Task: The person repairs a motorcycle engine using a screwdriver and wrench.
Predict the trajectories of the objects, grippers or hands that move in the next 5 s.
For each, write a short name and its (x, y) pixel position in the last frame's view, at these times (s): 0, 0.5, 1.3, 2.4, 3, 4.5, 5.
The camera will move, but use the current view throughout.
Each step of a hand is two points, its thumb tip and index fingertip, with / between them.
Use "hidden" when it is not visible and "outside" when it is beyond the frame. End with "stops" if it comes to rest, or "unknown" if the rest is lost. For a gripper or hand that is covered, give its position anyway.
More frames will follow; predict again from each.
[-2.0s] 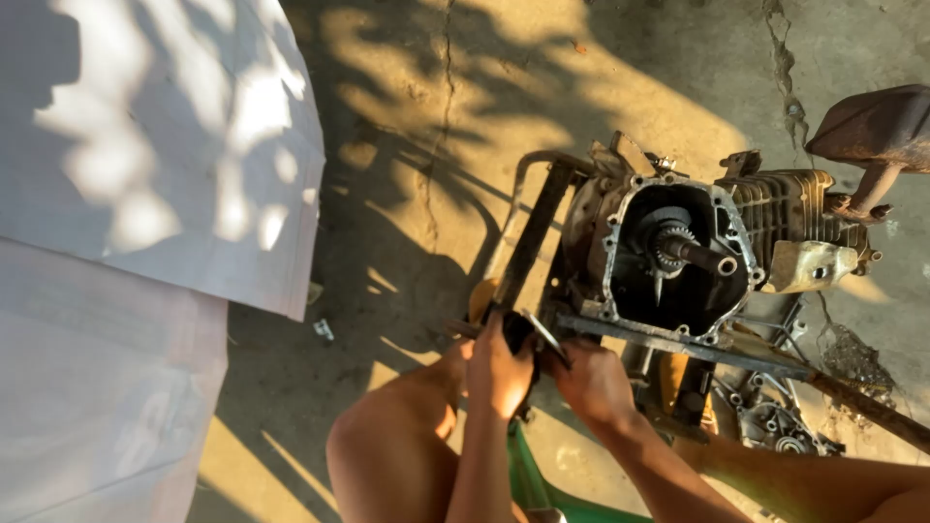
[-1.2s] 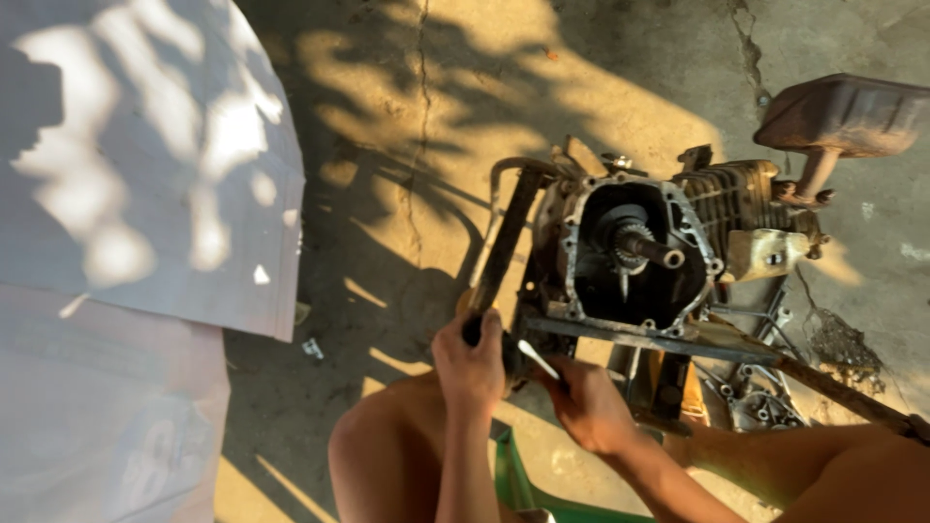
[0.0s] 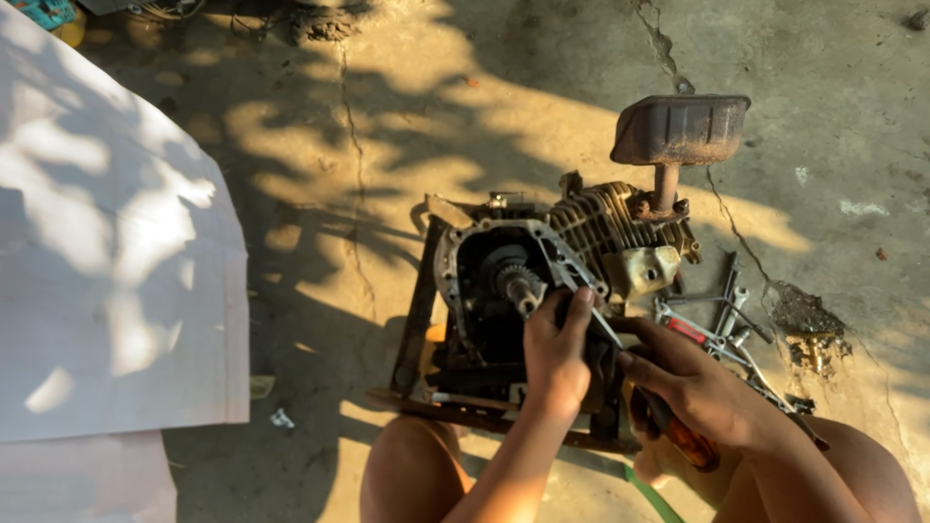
screwdriver with orange and black handle: (636, 369) (621, 344) (607, 333) hidden hidden (622, 336) (613, 336)
left hand: (584, 297)/(599, 306) (569, 282)/(572, 280) (564, 280)/(554, 301) (572, 282)/(550, 305) (568, 280)/(560, 299) (548, 292)/(549, 244) (562, 285)/(557, 240)
right hand: (624, 363)/(602, 340) (626, 353)/(586, 285) (593, 341)/(570, 283) (587, 334)/(568, 305) (603, 334)/(575, 265) (622, 312)/(595, 274) (614, 315)/(581, 272)

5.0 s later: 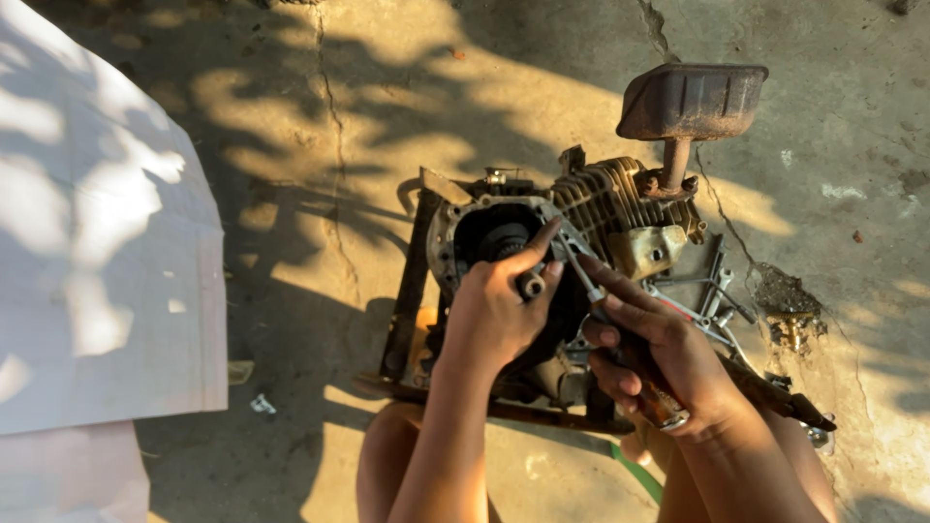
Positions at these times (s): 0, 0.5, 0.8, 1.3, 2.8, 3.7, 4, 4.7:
screwdriver with orange and black handle: (610, 323) (597, 328) (592, 329) (588, 322) stops
right hand: (613, 301)/(577, 256) (595, 300)/(569, 263) (590, 303)/(566, 265) (585, 293)/(562, 258) (586, 295)/(563, 257) (584, 282)/(570, 250) (581, 287)/(556, 253) (586, 291)/(561, 256)

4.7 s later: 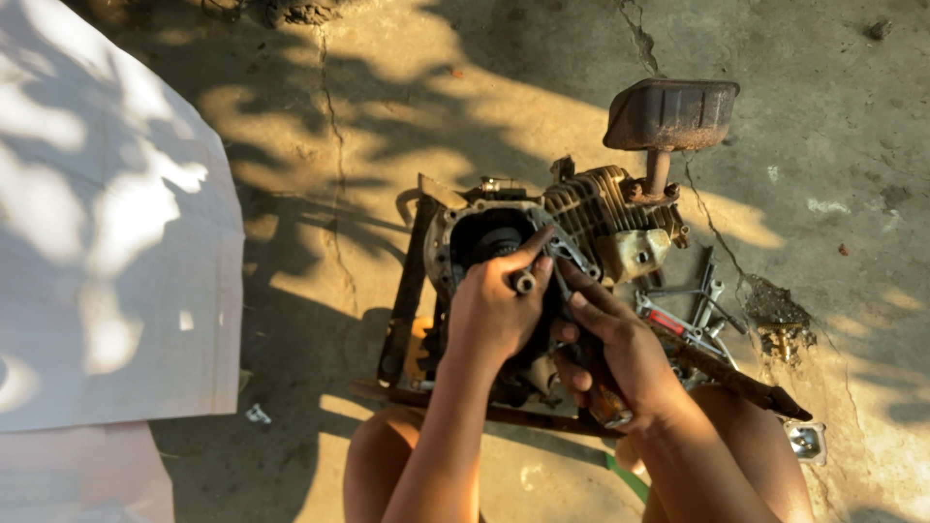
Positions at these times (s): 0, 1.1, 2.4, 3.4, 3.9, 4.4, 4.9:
screwdriver with orange and black handle: (578, 330) (568, 324) (568, 328) (561, 321) (562, 326) (561, 324) (561, 318)
left hand: (546, 266)/(551, 233) (540, 267)/(528, 270) (548, 262)/(516, 267) (546, 259)/(538, 265) (539, 262)/(531, 286) stops
right hand: (580, 299)/(557, 265) (567, 299)/(548, 261) (569, 303)/(545, 267) (560, 292)/(547, 265) (565, 309)/(540, 274) (567, 306)/(546, 268) (568, 297)/(543, 264)

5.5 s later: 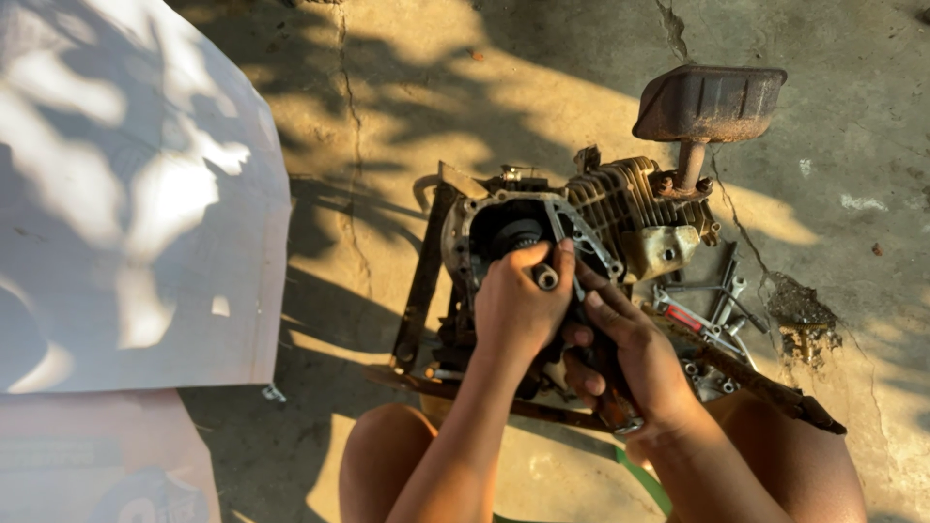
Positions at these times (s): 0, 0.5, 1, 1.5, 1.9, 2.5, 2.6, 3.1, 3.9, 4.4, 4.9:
screwdriver with orange and black handle: (586, 317) (588, 304) (607, 301) (596, 310) (598, 319) (591, 319) (590, 319) (583, 313) (584, 314) (585, 327) (590, 325)
left hand: (566, 247)/(559, 283) (570, 251)/(560, 290) (571, 262)/(551, 263) (570, 267)/(558, 282) (562, 251)/(544, 275) (572, 249)/(538, 265) (569, 248)/(540, 262) (565, 247)/(557, 272) (568, 246)/(553, 281) (570, 253)/(543, 265) (578, 254)/(542, 263)
right hand: (590, 290)/(573, 262) (595, 278)/(579, 249) (615, 290)/(611, 243) (604, 298)/(592, 265) (608, 306)/(582, 274) (601, 300)/(573, 266) (599, 302)/(570, 269) (593, 292)/(567, 258) (591, 294)/(567, 262) (592, 310)/(567, 277) (597, 305)/(574, 271)

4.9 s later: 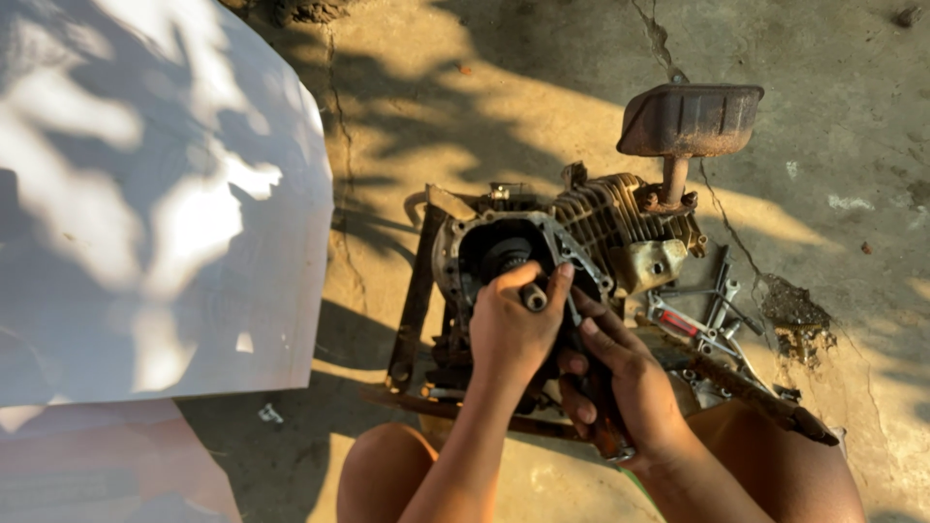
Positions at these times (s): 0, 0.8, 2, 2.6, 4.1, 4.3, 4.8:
screwdriver with orange and black handle: (583, 343) (589, 344) (583, 335) (580, 341) (580, 326) (583, 327) (602, 315)
right hand: (589, 323)/(566, 288) (596, 324)/(573, 291) (590, 313)/(565, 279) (590, 318)/(564, 285) (588, 306)/(560, 278) (594, 308)/(569, 277) (633, 297)/(607, 265)

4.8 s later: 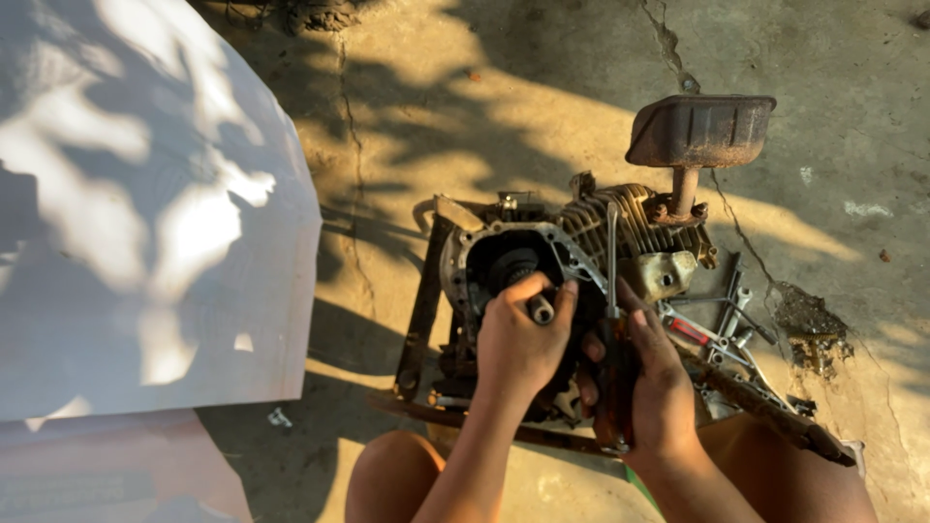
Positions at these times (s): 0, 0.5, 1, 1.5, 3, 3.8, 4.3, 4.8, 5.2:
screwdriver with orange and black handle: (612, 328) (608, 331) (596, 349) (598, 347) (588, 343) stops
left hand: (574, 287)/(543, 287) (568, 291)/(556, 300) (565, 304)/(553, 296) (579, 286)/(541, 286) (570, 281)/(545, 290) (572, 283)/(544, 287) (570, 277)/(552, 302) stops
right hand: (643, 311)/(616, 277) (624, 321)/(610, 283) (601, 337)/(581, 307) (602, 329)/(577, 303) (593, 323)/(565, 293) (594, 326)/(566, 294) (591, 321)/(565, 291) stops

